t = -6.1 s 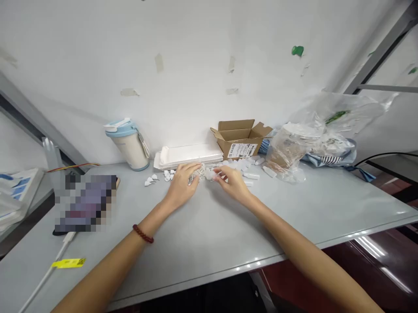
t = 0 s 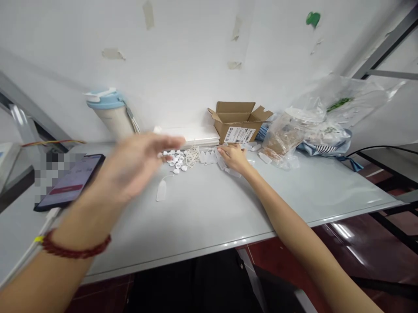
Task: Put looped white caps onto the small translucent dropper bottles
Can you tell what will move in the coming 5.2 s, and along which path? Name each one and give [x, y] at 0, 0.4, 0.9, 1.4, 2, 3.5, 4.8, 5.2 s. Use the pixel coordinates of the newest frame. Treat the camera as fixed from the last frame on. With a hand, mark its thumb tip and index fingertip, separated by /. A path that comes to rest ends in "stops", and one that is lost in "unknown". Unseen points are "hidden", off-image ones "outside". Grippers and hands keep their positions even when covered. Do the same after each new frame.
small translucent dropper bottle: hidden [225, 142] [229, 136] [211, 154] [204, 156] [197, 167] [195, 169] [194, 172]
left hand: [173, 137]/[181, 140] [186, 153]/[193, 157] [194, 165]/[194, 176] [190, 155]/[190, 159] [184, 138]/[183, 138] [181, 169]/[183, 168] [192, 173]/[193, 166] [194, 180]/[199, 169]
right hand: [219, 149]/[217, 153] [229, 142]/[221, 138] [227, 139]/[226, 133] [207, 152]/[216, 160] [201, 162]/[200, 161] [195, 171]/[192, 162] [192, 172]/[193, 166] [187, 173]/[192, 168]

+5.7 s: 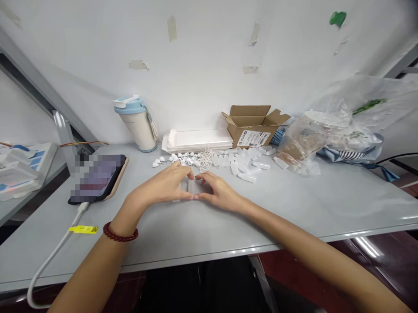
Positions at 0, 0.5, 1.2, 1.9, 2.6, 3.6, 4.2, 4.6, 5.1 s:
small translucent dropper bottle: hidden [176, 190] [182, 189] [183, 184] [182, 185] stops
small translucent dropper bottle: [192, 185] [185, 190] [188, 190] [188, 184] stops
left hand: [197, 196]/[193, 182] [176, 203]/[175, 181] [185, 199]/[185, 181] [185, 192]/[187, 178] [188, 197]/[189, 178] [184, 195]/[185, 179] [184, 195]/[185, 176] [186, 168]/[182, 165] [205, 153]/[213, 151]
right hand: [195, 197]/[194, 180] [190, 204]/[190, 182] [188, 203]/[189, 184] [187, 196]/[190, 179] [188, 197]/[192, 181] [189, 198]/[192, 182] [189, 196]/[193, 183] [207, 172]/[209, 168] [217, 164]/[215, 158]

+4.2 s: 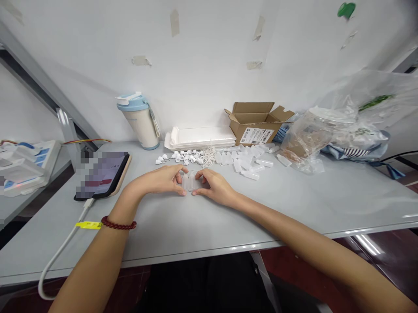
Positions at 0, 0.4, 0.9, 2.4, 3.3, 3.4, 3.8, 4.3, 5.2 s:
small translucent dropper bottle: hidden hidden hidden [221, 159] [207, 167] [207, 167] [209, 167] [210, 166] [208, 173]
left hand: [188, 192]/[188, 174] [189, 166]/[185, 163] [208, 150]/[216, 149] [198, 159]/[197, 156] [200, 161]/[199, 160] [201, 162]/[201, 159] [206, 164]/[206, 160] [206, 162]/[205, 161] [194, 162]/[197, 161]
right hand: [192, 193]/[196, 180] [210, 170]/[212, 165] [220, 162]/[218, 156] [226, 157]/[219, 156] [207, 174]/[213, 169] [207, 173]/[214, 168] [209, 174]/[207, 159] [210, 173]/[209, 162] [206, 178]/[208, 172]

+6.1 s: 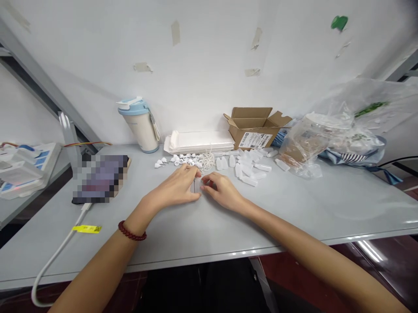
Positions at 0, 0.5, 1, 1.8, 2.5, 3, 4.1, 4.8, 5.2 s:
small translucent dropper bottle: hidden hidden hidden hidden [218, 164] [220, 164] [207, 172] [208, 174] [211, 174]
left hand: [198, 192]/[201, 180] [197, 195]/[200, 180] [198, 169]/[207, 170] [205, 167]/[205, 171] [211, 161]/[213, 161] [212, 150]/[214, 151] [202, 164]/[203, 164] [209, 169]/[206, 174] [206, 171]/[210, 167]
right hand: [203, 187]/[201, 184] [203, 187]/[201, 184] [225, 165]/[217, 162] [222, 167]/[221, 167] [223, 164]/[219, 162] [226, 160]/[221, 157] [209, 178]/[212, 171] [209, 178]/[208, 171] [210, 171]/[211, 169]

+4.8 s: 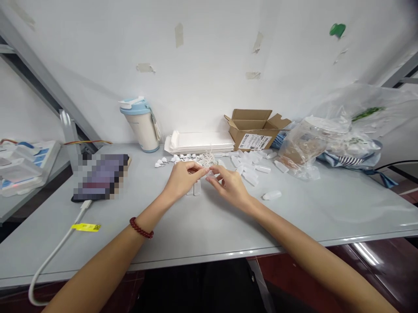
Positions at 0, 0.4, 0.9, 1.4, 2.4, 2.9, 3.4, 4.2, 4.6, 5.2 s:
small translucent dropper bottle: [208, 174] [211, 174] [207, 183] [202, 185] stops
small translucent dropper bottle: hidden hidden hidden hidden hidden hidden [219, 161] [220, 158] [218, 159] [210, 166]
left hand: [210, 169]/[206, 174] [207, 171]/[210, 167] [211, 188]/[210, 179] [202, 192]/[204, 180] [208, 194]/[202, 176] [205, 166]/[206, 169] [204, 165]/[211, 164] [212, 151]/[211, 152] [211, 149]/[209, 153] [207, 160]/[204, 164]
right hand: [209, 178]/[208, 171] [210, 171]/[212, 169] [207, 178]/[208, 177] [207, 186]/[209, 189] [210, 181]/[208, 184] [220, 169]/[219, 164] [226, 167]/[222, 163] [226, 162]/[222, 160] [224, 163]/[222, 162] [216, 172]/[215, 170]

